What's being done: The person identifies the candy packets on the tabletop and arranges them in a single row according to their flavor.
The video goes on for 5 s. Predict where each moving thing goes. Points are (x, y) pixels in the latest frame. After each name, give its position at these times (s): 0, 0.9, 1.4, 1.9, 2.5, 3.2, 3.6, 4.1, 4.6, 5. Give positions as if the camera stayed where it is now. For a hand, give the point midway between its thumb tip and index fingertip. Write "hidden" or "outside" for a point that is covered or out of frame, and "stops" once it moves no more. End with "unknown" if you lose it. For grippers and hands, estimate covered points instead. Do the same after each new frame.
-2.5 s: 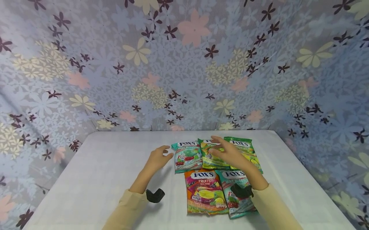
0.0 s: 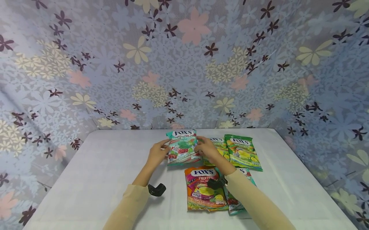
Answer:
teal Fox's Mint Blossom candy packet: (183, 147) (173, 152) (157, 151) (143, 152) stops
left hand: (175, 143) (165, 148) (149, 149) (135, 150) (134, 150) (134, 152) (136, 152) (159, 146) (189, 156) (213, 172)
right hand: (199, 142) (189, 147) (173, 148) (160, 148) (158, 150) (158, 151) (160, 150) (164, 148) (190, 154) (214, 163)

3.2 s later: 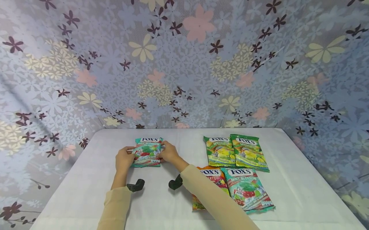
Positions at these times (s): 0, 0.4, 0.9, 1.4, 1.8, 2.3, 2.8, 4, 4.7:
left hand: (139, 151) (142, 151) (164, 145) (194, 156) (219, 172) (234, 186) (231, 191) (239, 183) (236, 175)
right hand: (163, 150) (165, 150) (169, 147) (195, 154) (220, 163) (238, 164) (253, 167) (263, 178) (261, 173)

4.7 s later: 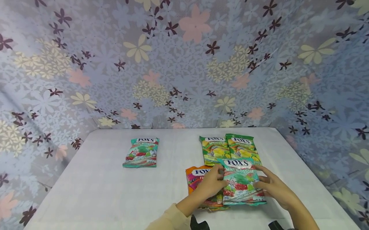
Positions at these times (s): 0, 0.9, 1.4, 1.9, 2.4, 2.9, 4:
teal Fox's Mint Blossom candy packet: (242, 181) (218, 176) (208, 172) (197, 166) (186, 158) (176, 152) (169, 150)
left hand: (231, 174) (209, 170) (200, 167) (191, 161) (179, 153) (170, 149) (162, 146)
right hand: (256, 172) (234, 171) (223, 168) (214, 162) (203, 154) (191, 148) (183, 149)

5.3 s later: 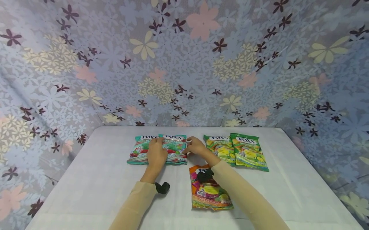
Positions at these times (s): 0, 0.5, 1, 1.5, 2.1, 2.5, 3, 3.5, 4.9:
green Fox's Spring Tea candy packet: (220, 149) (220, 149) (220, 149) (221, 151) (221, 151) (220, 151) (219, 145) (214, 146) (200, 154)
left hand: (169, 143) (193, 146) (209, 152) (212, 153) (213, 152) (211, 151) (209, 145) (208, 146) (193, 155)
right hand: (189, 145) (203, 140) (227, 142) (236, 145) (236, 146) (235, 143) (234, 138) (231, 139) (218, 147)

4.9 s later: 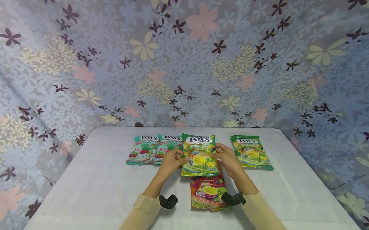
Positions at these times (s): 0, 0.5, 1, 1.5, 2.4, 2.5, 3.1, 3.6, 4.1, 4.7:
green Fox's Spring Tea candy packet: (199, 155) (200, 155) (201, 155) (201, 151) (199, 148) (199, 148) (199, 148) (198, 149) (196, 146) (196, 146)
left hand: (192, 156) (192, 157) (192, 157) (194, 151) (192, 149) (192, 149) (192, 154) (191, 150) (216, 150) (233, 158)
right hand: (217, 148) (218, 149) (218, 149) (218, 145) (213, 144) (213, 144) (212, 145) (213, 145) (236, 145) (266, 148)

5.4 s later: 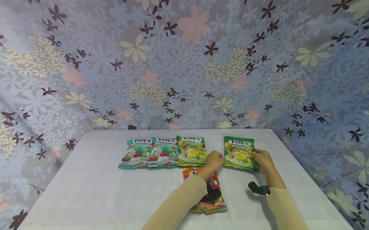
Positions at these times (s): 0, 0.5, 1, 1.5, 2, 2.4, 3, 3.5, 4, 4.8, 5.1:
green Fox's Spring Tea candy packet: (240, 153) (236, 151) (228, 150) (220, 149) (212, 149) (208, 150) (205, 149) (206, 150) (206, 151) (218, 148) (218, 149)
left hand: (227, 161) (228, 156) (220, 150) (213, 148) (205, 149) (200, 150) (196, 150) (197, 150) (198, 151) (210, 150) (210, 150)
right hand: (257, 153) (253, 150) (245, 147) (237, 143) (227, 142) (223, 144) (220, 144) (221, 144) (221, 145) (231, 143) (231, 144)

